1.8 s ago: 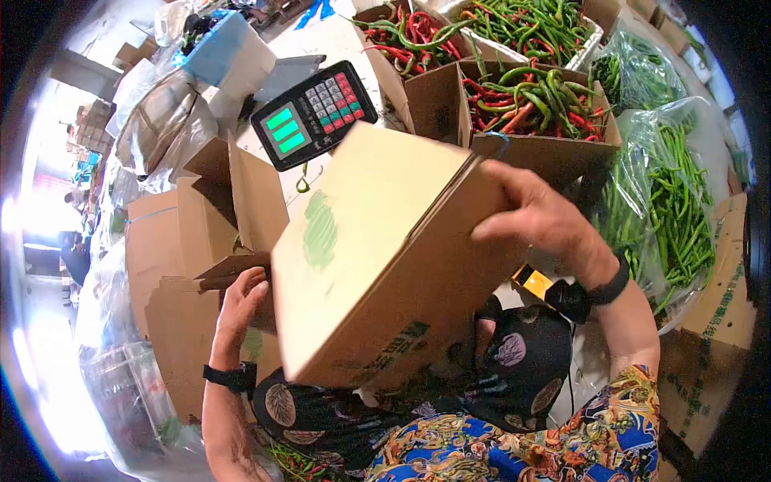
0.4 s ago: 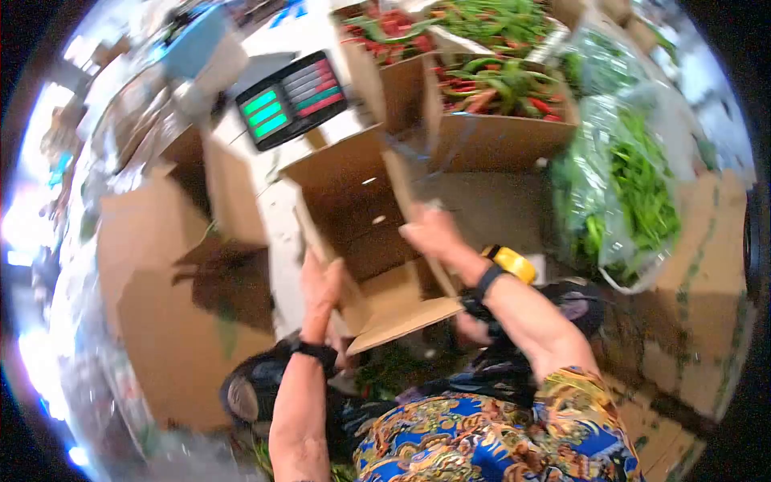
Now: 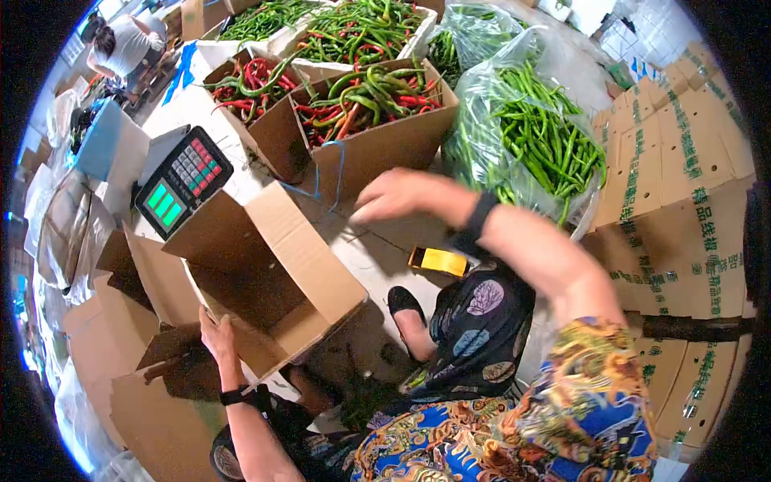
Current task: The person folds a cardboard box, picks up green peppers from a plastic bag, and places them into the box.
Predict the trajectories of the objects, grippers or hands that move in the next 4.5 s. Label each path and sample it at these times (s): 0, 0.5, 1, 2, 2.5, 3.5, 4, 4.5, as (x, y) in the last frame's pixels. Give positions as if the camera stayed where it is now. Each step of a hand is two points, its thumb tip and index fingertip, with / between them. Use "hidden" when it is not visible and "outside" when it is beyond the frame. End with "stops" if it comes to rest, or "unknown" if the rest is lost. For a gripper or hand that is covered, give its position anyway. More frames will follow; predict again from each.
open cardboard packing box: (259, 280) (244, 282) stops
yellow tape dispenser: (440, 261) (440, 261) (428, 259) (368, 254) stops
cardboard box of red and green peppers: (373, 120) (373, 120) (373, 120) (373, 120) (373, 120) (373, 120) (370, 111) (353, 131)
left hand: (222, 318)/(203, 305) (292, 346)/(293, 330) (366, 349)/(363, 341) (375, 340)/(372, 332) (389, 357)/(384, 352) (346, 192)/(329, 179) (333, 136)/(324, 155) (302, 144)/(293, 146)
right hand: (357, 224)/(361, 210) (466, 261)/(461, 231) (436, 260)/(439, 246) (524, 183)/(525, 185) (504, 204)/(513, 212) (446, 96)/(466, 89) (444, 97)/(449, 97) (417, 168)/(420, 169)

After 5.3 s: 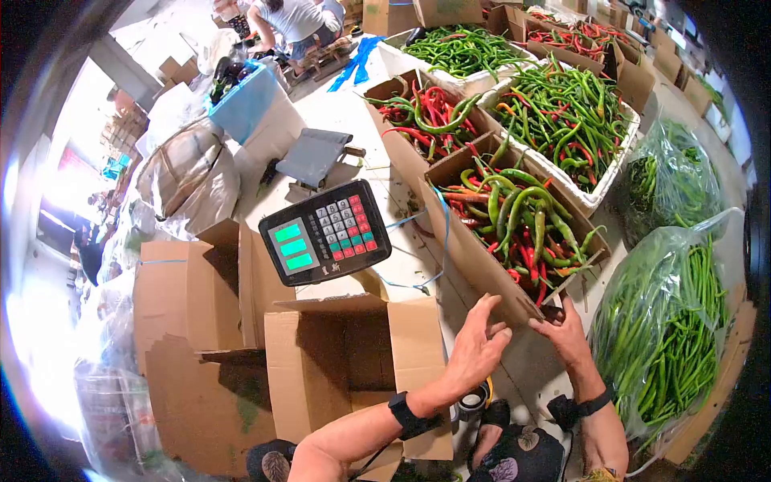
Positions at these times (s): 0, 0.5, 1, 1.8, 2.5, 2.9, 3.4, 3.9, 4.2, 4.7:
clear plastic bag of green peppers: (663, 331) (663, 331) (663, 331) (678, 342) (674, 353) (657, 375) (657, 375) (652, 371) stops
cardboard box of red and green peppers: (512, 231) (460, 159) (449, 152) stops
left hand: (506, 330)/(495, 297) (498, 338)/(495, 298) (519, 399)/(532, 377) (637, 390)/(640, 384) (614, 417)/(615, 415) (578, 474)/(579, 469) (674, 371)/(691, 350) (679, 386)/(673, 385) (669, 407)/(663, 404) (571, 338)/(569, 333)
right hand: (532, 323)/(546, 296) (465, 209)/(494, 194) (574, 362)/(600, 331) (637, 426)/(641, 421) (616, 432)/(619, 431) outside (665, 439)/(676, 421) (692, 367)/(693, 365) (694, 343)/(696, 345) unknown

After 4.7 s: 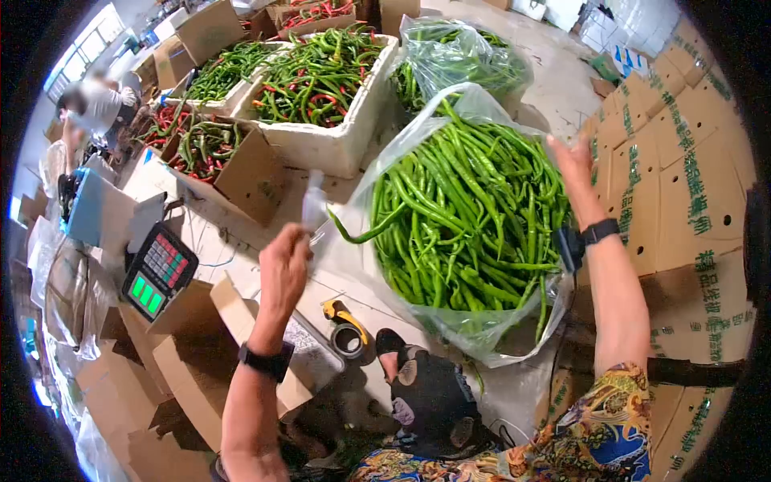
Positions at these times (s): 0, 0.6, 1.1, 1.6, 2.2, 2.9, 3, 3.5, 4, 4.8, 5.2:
long curved green pepper: (365, 235) (365, 235) (365, 235) (365, 235) (365, 235) (365, 235) (365, 235) (365, 235) (365, 235) (367, 188) (412, 222)
left hand: (302, 238)/(306, 236) (368, 321)/(374, 305) (407, 296)/(405, 279) (406, 310)/(405, 294) (413, 310)/(413, 297) (415, 327)/(417, 311) (417, 326)/(418, 311) (412, 330)/(419, 321) (392, 319)/(400, 306) (371, 244)/(376, 229) (419, 245)/(425, 233)
right hand: (560, 139)/(579, 129) (411, 211)/(444, 153) (512, 182)/(519, 175) (482, 187)/(493, 177) (488, 174)/(509, 157) (535, 172)/(539, 167) (549, 171)/(560, 168) (538, 185)/(553, 152) (510, 191)/(528, 154) (421, 201)/(443, 153) (502, 181)/(513, 139)

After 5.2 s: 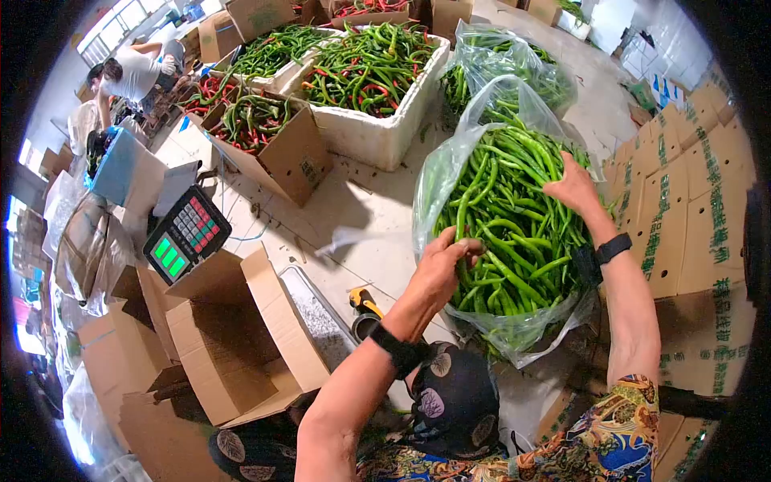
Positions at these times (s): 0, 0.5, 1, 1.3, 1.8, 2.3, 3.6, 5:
bunch of long green peppers: hidden hidden hidden hidden (520, 192) (539, 232) (413, 286) (401, 395)
left hand: (467, 240)/(473, 230) (454, 238)/(442, 220) (426, 255)/(419, 234) (451, 241)/(452, 226) (454, 268)/(456, 264) (466, 285)/(469, 274) (401, 273)/(401, 230) (373, 440)/(377, 401)
right hand: (546, 191)/(560, 153) (540, 186)/(552, 174) (551, 170)/(561, 158) (528, 195)/(541, 178) (503, 192)/(516, 168) (532, 231)/(535, 199) (555, 295)/(560, 271) (395, 413)/(377, 382)

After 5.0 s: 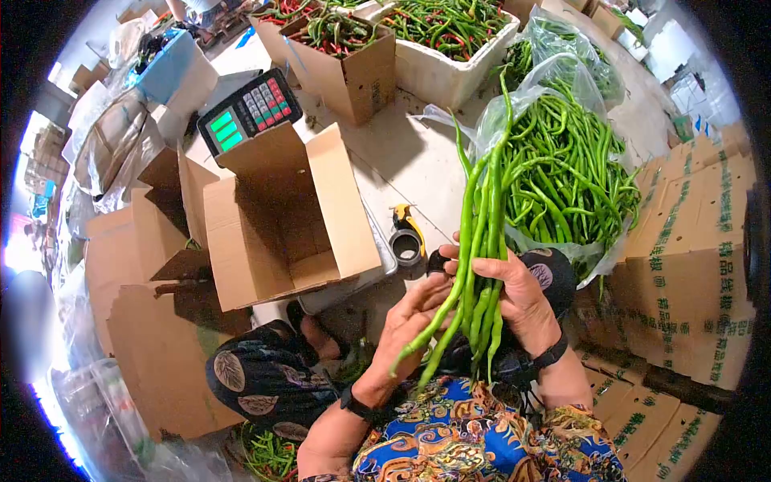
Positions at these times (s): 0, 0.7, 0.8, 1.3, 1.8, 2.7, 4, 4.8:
bunch of long green peppers: (479, 253) (444, 260) (442, 259) (428, 258) (415, 261) (419, 259) (410, 254) (419, 246)
left hand: (442, 304)/(442, 273) (431, 303)/(428, 283) (427, 302)/(426, 279) (417, 277)/(405, 254) (409, 276)/(407, 259) (431, 290)/(422, 266) (419, 288)/(422, 266) (437, 279)/(431, 254)
right hand: (479, 262)/(457, 237) (445, 272)/(434, 252) (444, 272)/(431, 251) (439, 288)/(421, 251) (428, 278)/(413, 261) (425, 253)/(414, 241) (418, 273)/(418, 244) (431, 247)/(420, 223)

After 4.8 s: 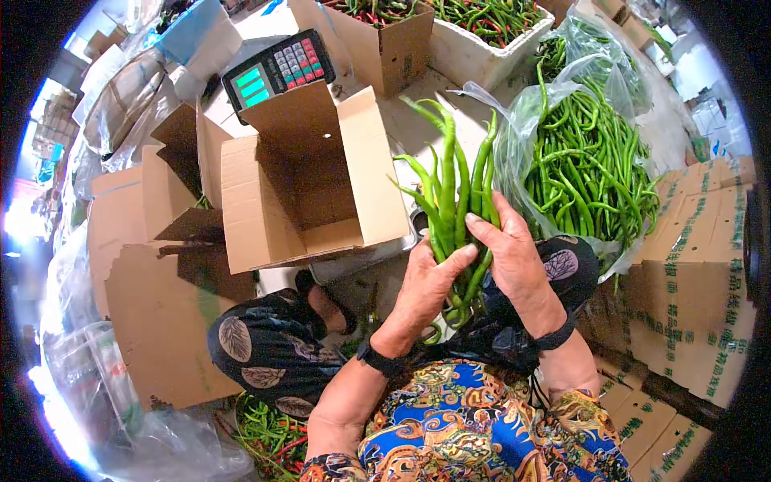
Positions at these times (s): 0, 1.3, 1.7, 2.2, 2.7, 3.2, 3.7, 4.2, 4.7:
open cardboard packing box: (312, 181) (314, 184) (332, 204) (332, 214) (330, 217) (333, 215) (353, 206) stops
bunch of long green peppers: (455, 217) (290, 187) (279, 193) (318, 222) (365, 242) (372, 239) (372, 239) (372, 239) hidden
left hand: (474, 251)/(467, 227) (300, 173)/(300, 175) (291, 168)/(298, 171) (329, 187)/(316, 192) (352, 287)/(345, 268) (298, 258)/(301, 253) (359, 263)/(358, 241) (405, 264)/(408, 240) (441, 271)/(445, 250)
right hand: (475, 216)/(463, 191) (348, 276)/(333, 263) (375, 302)/(359, 291) (388, 316)/(371, 303) (391, 311)/(378, 302) (390, 309)/(377, 302) (464, 296)/(453, 272) (576, 230)/(592, 226) (557, 245)/(582, 226)

